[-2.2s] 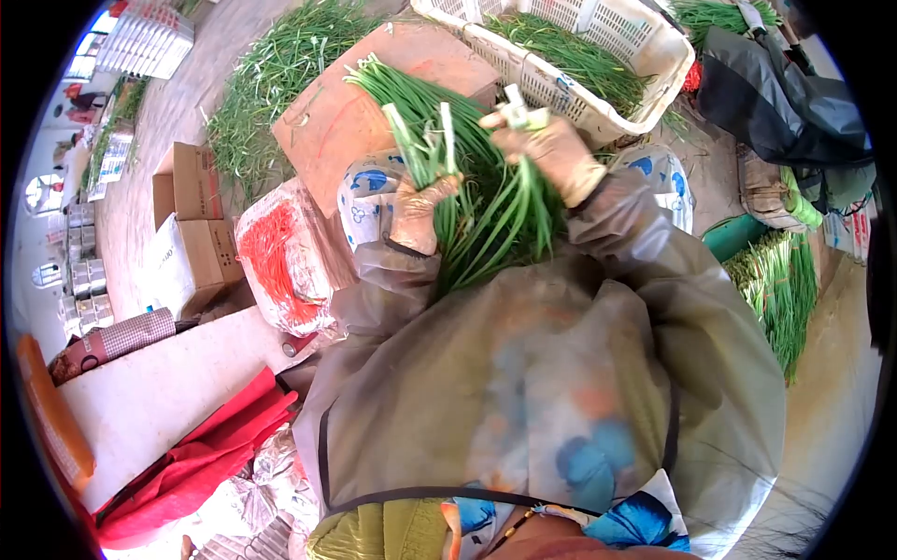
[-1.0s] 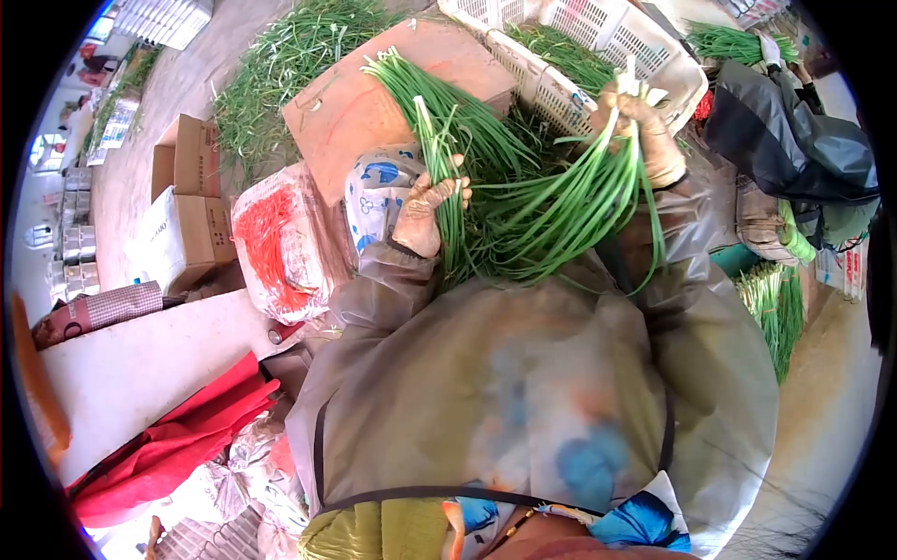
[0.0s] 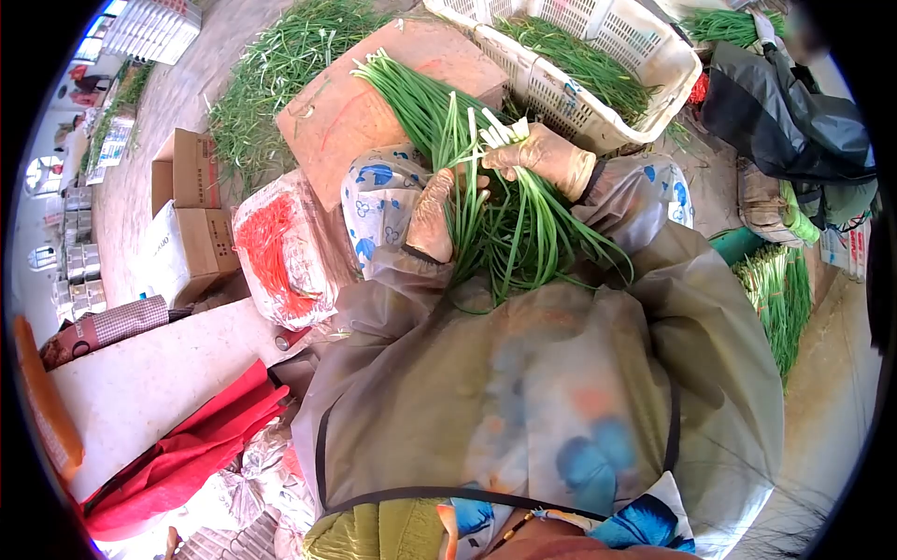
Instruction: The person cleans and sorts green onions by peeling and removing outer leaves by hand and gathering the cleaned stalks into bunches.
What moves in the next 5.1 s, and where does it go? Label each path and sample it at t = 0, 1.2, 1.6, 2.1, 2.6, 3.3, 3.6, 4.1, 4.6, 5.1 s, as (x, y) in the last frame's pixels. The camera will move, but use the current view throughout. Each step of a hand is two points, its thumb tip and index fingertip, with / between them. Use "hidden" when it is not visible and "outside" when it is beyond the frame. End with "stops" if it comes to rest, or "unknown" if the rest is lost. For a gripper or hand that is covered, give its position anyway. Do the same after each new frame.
bunch of peeled green onions: (533, 196) (526, 199) (526, 182) (514, 206) (521, 213) (512, 220) (511, 219) (524, 206) (589, 168) (626, 161)
small handful of green onions: (462, 189) (464, 185) (460, 186) (457, 189) (433, 203) (437, 208) (427, 209) (466, 205) (434, 208) (421, 202)
left hand: (447, 171)/(473, 167) (481, 197)/(468, 181) (476, 193)/(466, 183) (462, 179)/(470, 176) (407, 180)/(420, 186) (428, 171)/(435, 171) (408, 170)/(415, 170) (480, 222)/(483, 209) (428, 186)/(443, 174) (424, 176)/(425, 164)
right hand: (489, 159)/(488, 162) (482, 161)/(486, 160) (488, 131)/(482, 133) (469, 166)/(469, 164) (478, 185)/(483, 185) (465, 195)/(468, 193) (468, 197)/(474, 196) (478, 166)/(479, 163) (583, 93)/(569, 98) (652, 71)/(630, 59)

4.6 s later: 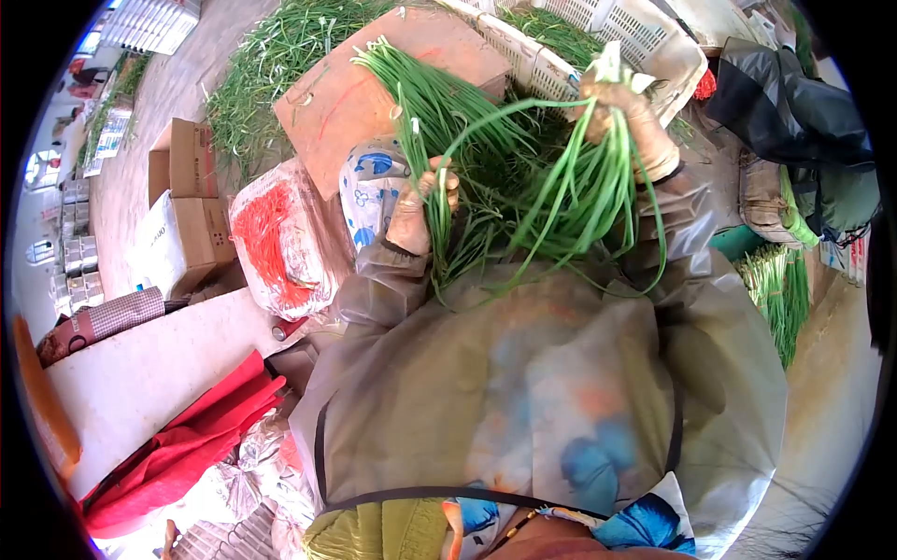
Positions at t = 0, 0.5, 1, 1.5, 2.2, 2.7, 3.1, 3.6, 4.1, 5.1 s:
bunch of peeled green onions: (596, 161) (635, 156) (524, 190) (585, 140) (616, 147) (567, 155) (639, 116) (725, 110) (675, 105) (567, 133)
small handful of green onions: (435, 199) (421, 192) (433, 167) (438, 177) (427, 184) (476, 193) (466, 187) (466, 157) hidden hidden
left hand: (429, 176)/(444, 163) (425, 166)/(426, 153) (462, 178)/(457, 153) (466, 193)/(465, 176) (405, 178)/(446, 195) (465, 199)/(479, 235) (461, 182)/(485, 208) (449, 101)/(474, 111) (502, 180)/(496, 168) (513, 127)/(496, 94)
right hand: (592, 85)/(577, 89) (664, 66)/(642, 53) (478, 149)/(474, 133) (605, 51)/(590, 52) (665, 74)/(644, 62) (530, 86)/(516, 79) (672, 25)/(659, 17) (760, 26)/(750, 24) (669, 18)/(644, 1) (515, 84)/(510, 66)

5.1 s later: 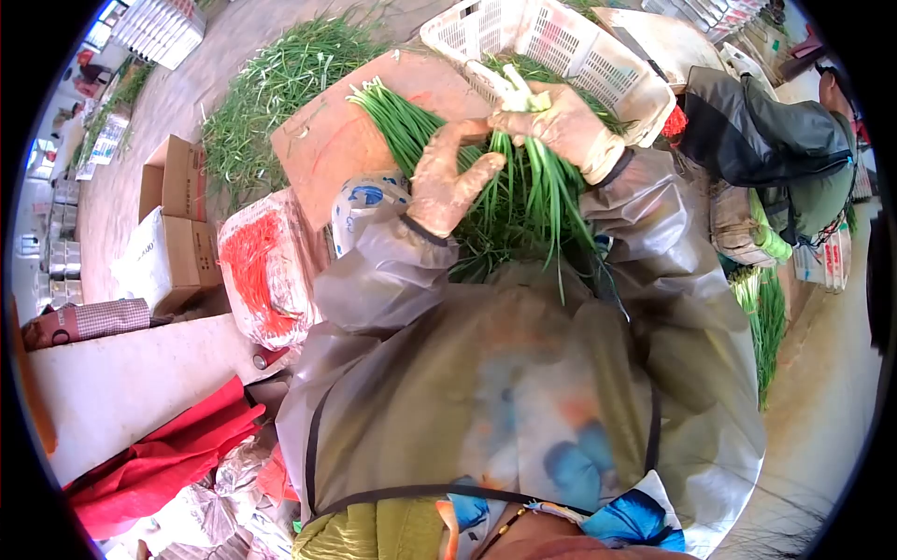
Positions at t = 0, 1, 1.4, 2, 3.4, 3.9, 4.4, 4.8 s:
bunch of peeled green onions: (541, 165) (575, 116) (473, 200) (477, 253) (405, 210) (500, 197) (475, 142) (448, 95)
left hand: (495, 161)/(482, 132) (397, 155)/(371, 122) (474, 153)/(489, 141) (483, 197)/(506, 200) (424, 205)/(425, 183) (567, 259)/(569, 257) (463, 107)/(466, 100) (420, 148)/(418, 129)
right hand: (498, 123)/(494, 109) (542, 51)/(546, 40) (432, 128)/(432, 107) (441, 179)/(443, 168) (557, 193)/(555, 190) (569, 185)/(563, 181) (469, 171)/(477, 141) (431, 86)/(435, 82)

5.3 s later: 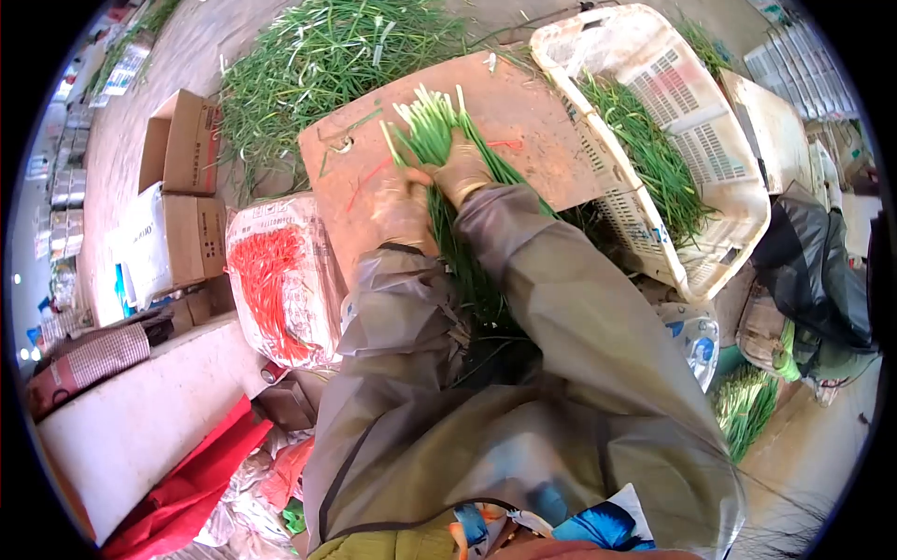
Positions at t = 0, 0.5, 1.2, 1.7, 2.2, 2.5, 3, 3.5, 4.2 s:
bunch of unpeeled green onions: hidden hidden hidden hidden hidden (619, 156) (629, 150) (699, 210) (800, 233)
left hand: (434, 188)/(434, 185) (479, 197)/(473, 164) (478, 202)/(491, 165) (489, 196)/(497, 161) (608, 236)/(627, 226) (603, 231)/(618, 218) (606, 233)/(616, 219) (695, 206)/(680, 156) (707, 242)/(714, 214)
right hand: (417, 162)/(456, 131) (555, 297)/(559, 275) (548, 223)/(550, 219) (609, 355)/(608, 347) (678, 216)/(679, 213) (605, 150)/(627, 142) (615, 140)/(626, 142) (688, 205)/(696, 191) (814, 222)/(817, 213)

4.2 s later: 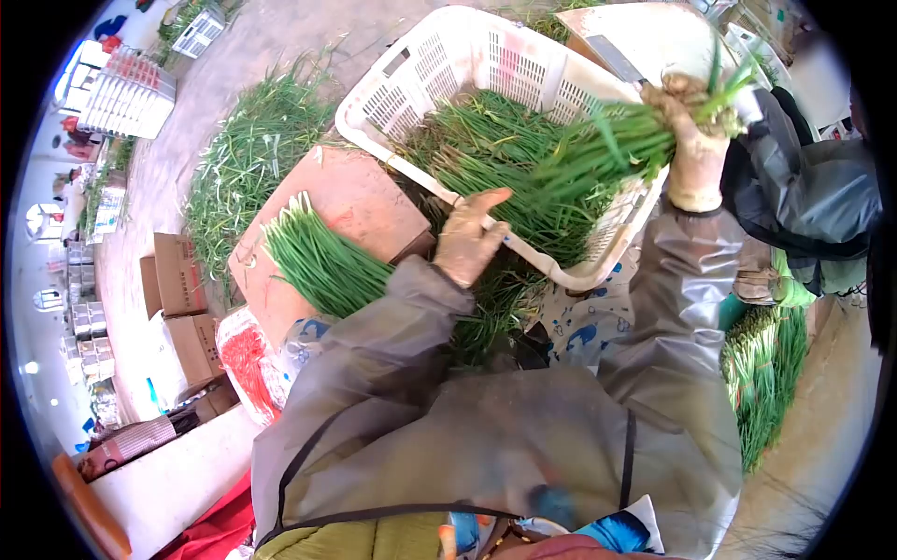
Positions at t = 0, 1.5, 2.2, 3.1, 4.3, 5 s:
bunch of unpeeled green onions: (631, 137) (418, 329) (244, 473) (343, 423) (355, 406) (363, 414)
left hand: (507, 227)/(505, 192) (415, 315)/(427, 289) (265, 494)/(263, 437) (353, 452)/(368, 424) (369, 434)/(381, 399) (376, 444)/(394, 411)
right hand: (645, 107)/(644, 90) (506, 291)/(497, 280) (560, 253)/(555, 250) (510, 394)/(496, 390) (391, 383)/(387, 367) (385, 405)/(388, 398)

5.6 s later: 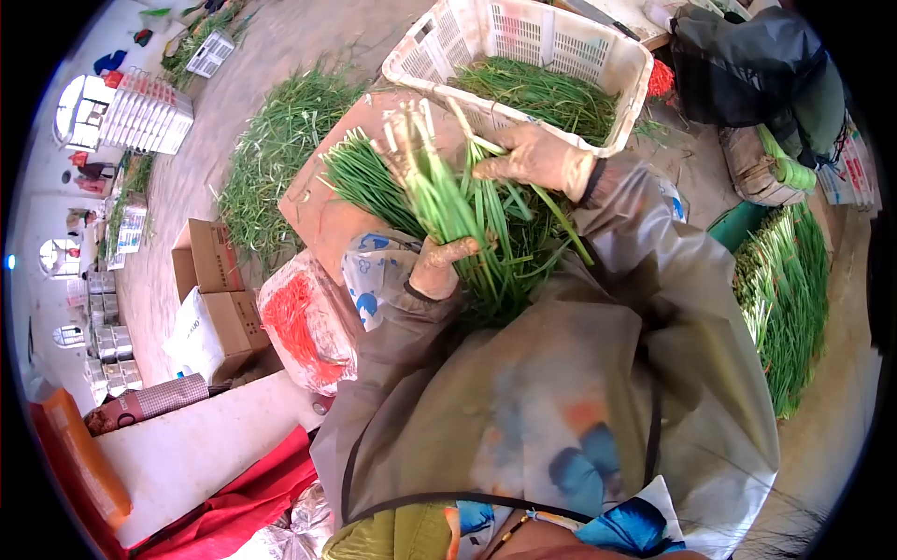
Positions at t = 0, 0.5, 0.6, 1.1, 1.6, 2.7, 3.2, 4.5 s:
bunch of unpeeled green onions: (454, 217) (437, 229) (435, 230) (424, 226) (421, 233) (426, 212) (402, 218) (426, 216)
few peeled green onion stalks: (526, 175) (556, 173) (561, 165) (591, 134) (512, 163) (502, 192) (501, 189) (530, 175)
left hand: (472, 246)/(480, 218) (456, 259)/(462, 229) (456, 260)/(463, 231) (455, 252)/(452, 226) (445, 259)/(449, 222) (454, 227)/(449, 214) (430, 233)/(425, 216) (441, 241)/(445, 193)
right hand: (475, 176)/(479, 157) (512, 138)/(509, 158) (524, 124)/(517, 142) (531, 130)/(537, 119) (484, 140)/(473, 134) (485, 200)/(468, 173) (484, 165)/(465, 159) (506, 129)/(496, 133)

